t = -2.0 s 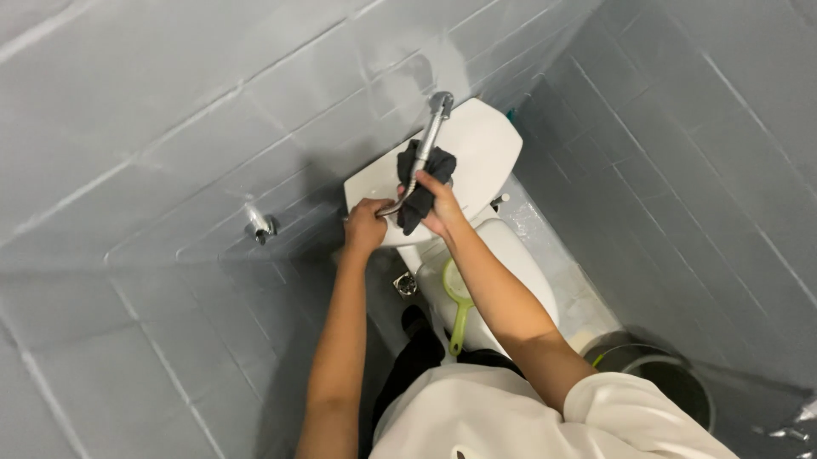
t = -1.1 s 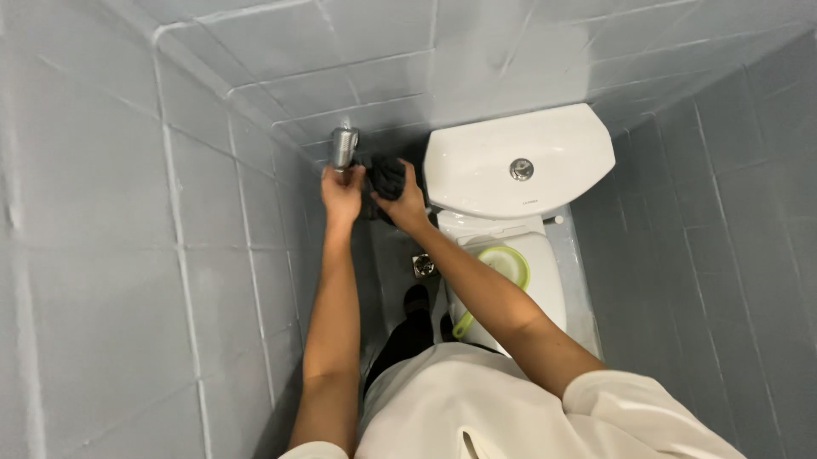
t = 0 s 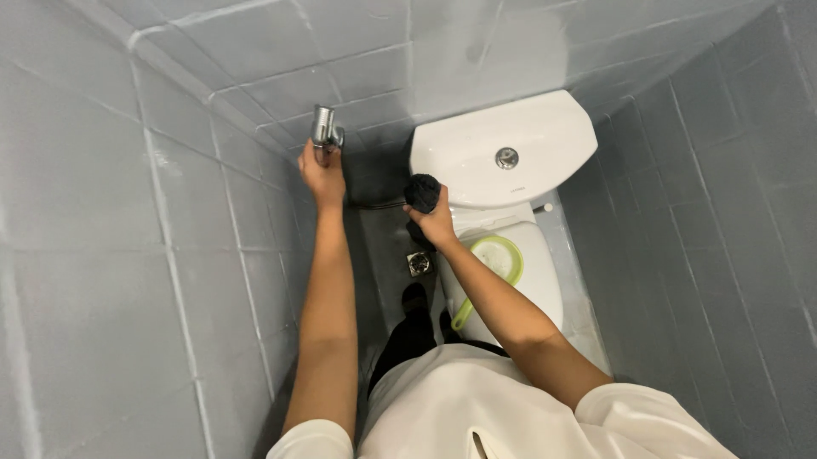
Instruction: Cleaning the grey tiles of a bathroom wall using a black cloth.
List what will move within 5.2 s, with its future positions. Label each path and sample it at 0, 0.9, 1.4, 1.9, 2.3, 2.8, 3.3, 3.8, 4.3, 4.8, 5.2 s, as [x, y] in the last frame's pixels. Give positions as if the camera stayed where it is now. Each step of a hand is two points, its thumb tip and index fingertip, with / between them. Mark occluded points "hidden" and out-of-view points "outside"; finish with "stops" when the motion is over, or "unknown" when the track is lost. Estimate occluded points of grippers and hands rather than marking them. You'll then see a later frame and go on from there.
black cloth: [423, 195] [499, 258] [502, 264] [518, 275] [517, 267] [508, 274] [501, 269] [541, 274] [656, 268] [791, 246] outside
left hand: [338, 151]/[316, 140] [456, 292]/[455, 288] [469, 272]/[465, 267] [516, 274]/[507, 268] [526, 282]/[511, 252] [511, 255]/[497, 255] [494, 256]/[486, 265] [532, 256]/[522, 269] [636, 248]/[630, 254] [710, 233]/[696, 215] outside
right hand: [400, 205]/[426, 185] [498, 268]/[510, 254] [511, 269]/[517, 260] [539, 275]/[529, 261] [524, 265]/[525, 258] [530, 245]/[528, 260] [504, 265]/[509, 255] [544, 267]/[553, 253] [677, 246]/[684, 244] outside outside

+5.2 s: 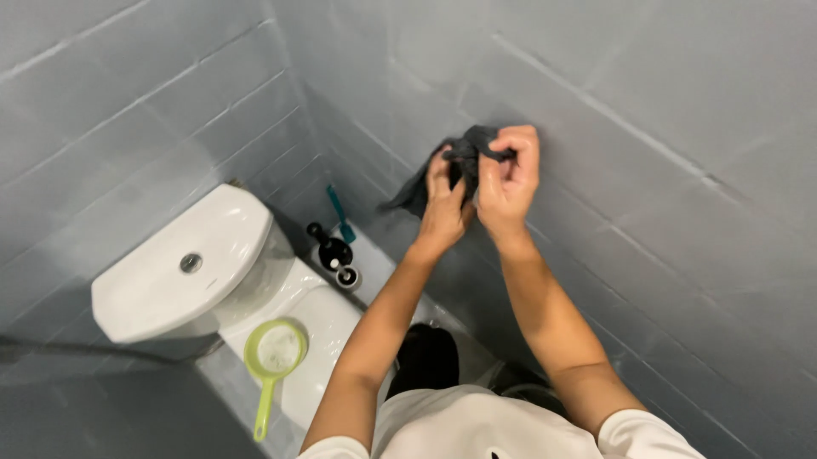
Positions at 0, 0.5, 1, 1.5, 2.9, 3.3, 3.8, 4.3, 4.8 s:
black cloth: [457, 163] [389, 57] [435, 161] [442, 121] outside outside outside outside outside
left hand: [473, 192]/[469, 165] [403, 34]/[371, 2] [421, 134]/[456, 131] [424, 121]/[428, 84] outside outside outside outside outside
right hand: [483, 149]/[491, 145] [448, 156]/[456, 106] [454, 189]/[463, 157] [459, 120]/[456, 93] [322, 93]/[320, 84] [317, 88]/[312, 79] [306, 94]/[303, 81] [289, 91]/[284, 72] [270, 100]/[262, 82]

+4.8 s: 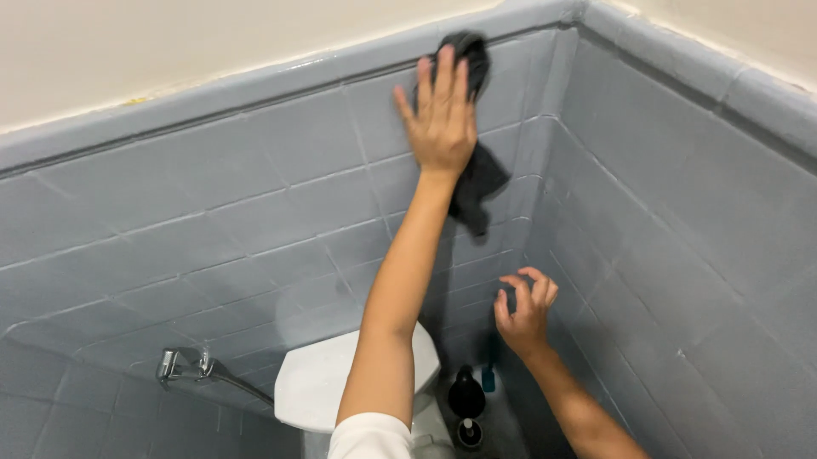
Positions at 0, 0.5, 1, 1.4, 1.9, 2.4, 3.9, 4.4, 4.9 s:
black cloth: [472, 134] [324, 183] [427, 220] [361, 255] [369, 250] [279, 224] [363, 288] [374, 318] [391, 212]
left hand: [467, 92]/[460, 61] [295, 157]/[261, 147] [422, 200]/[425, 194] [322, 254]/[307, 268] [354, 274]/[345, 278] [280, 233]/[251, 246] [376, 287]/[336, 285] [367, 311]/[362, 330] [407, 213]/[377, 211]
right hand: [502, 294]/[503, 280] [515, 274]/[516, 265] [492, 297]/[498, 274] [437, 285]/[434, 280] [378, 230]/[376, 234] [392, 240]/[391, 227] [394, 317]/[378, 295] [437, 326]/[432, 314] [469, 315]/[466, 302]

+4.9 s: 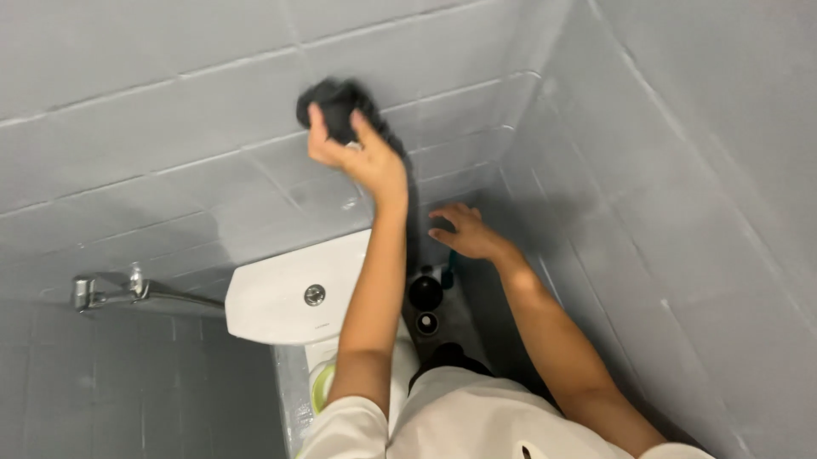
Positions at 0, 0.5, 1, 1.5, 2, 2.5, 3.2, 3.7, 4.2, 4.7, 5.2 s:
black cloth: [342, 112] [438, 160] [541, 28] [537, 22] outside outside [324, 118] [294, 212] [411, 212] [509, 121] [489, 214]
left hand: [363, 115]/[323, 111] [447, 166]/[469, 158] [533, 40]/outside [529, 18]/outside outside outside [339, 120]/[297, 113] [294, 206]/[268, 221] [393, 210]/[403, 203] [492, 113]/[504, 108] [493, 208]/[482, 200]
right hand: [436, 235]/[433, 219] [465, 249]/[464, 233] [470, 239]/[469, 220] [473, 236]/[472, 222] [483, 246]/[480, 228] [488, 247]/[486, 230] [482, 240]/[478, 226] [474, 239]/[470, 228] [464, 248]/[462, 238] [476, 231]/[474, 223] [479, 263]/[479, 263]

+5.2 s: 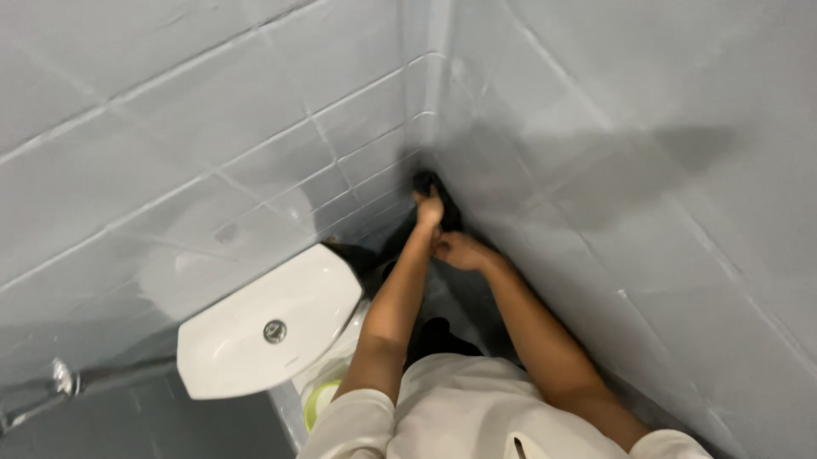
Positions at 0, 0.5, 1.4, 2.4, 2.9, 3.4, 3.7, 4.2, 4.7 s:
black cloth: [434, 195] [456, 80] [446, 137] [353, 198] [344, 167] [357, 221] [413, 199] [429, 162] [426, 140]
left hand: [436, 189]/[424, 182] [474, 89]/[441, 71] [458, 147]/[433, 129] [366, 201]/[373, 186] [362, 181]/[354, 158] [338, 236]/[341, 221] [402, 199]/[415, 200] [416, 150]/[421, 135] [445, 141]/[411, 138]
right hand: [434, 253]/[434, 252] [431, 256]/[429, 241] [438, 268]/[436, 260] [434, 269]/[430, 261] [435, 259]/[432, 249] [436, 262]/[434, 253] [440, 266]/[440, 258] [438, 257]/[435, 240] [491, 302]/[487, 270]

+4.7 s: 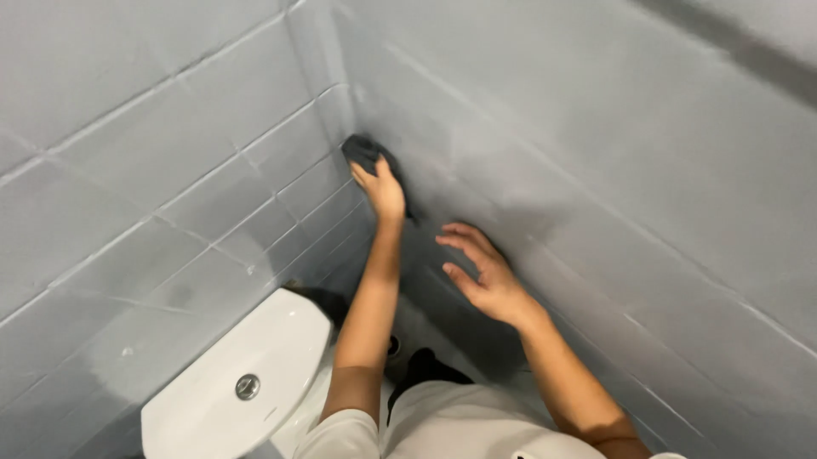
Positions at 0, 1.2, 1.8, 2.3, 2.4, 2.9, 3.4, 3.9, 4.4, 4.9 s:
black cloth: [368, 157] [594, 28] [787, 49] [435, 123] [476, 182] [471, 122] [461, 263] [383, 156] [521, 262] [701, 342]
left hand: [384, 154]/[355, 159] [622, 71]/outside outside [447, 122]/[424, 116] [499, 185]/[475, 173] [496, 118]/[462, 100] [447, 246]/[443, 252] [389, 156]/[374, 156] [541, 260]/[508, 245] [744, 373]/[718, 315]
right hand: [447, 267]/[436, 240] [765, 344]/[795, 324] outside [725, 284]/[761, 247] [673, 278]/[691, 246] [585, 309]/[576, 298] [537, 312]/[525, 305] [532, 321]/[526, 311] [554, 339]/[557, 330] [701, 444]/[723, 384]

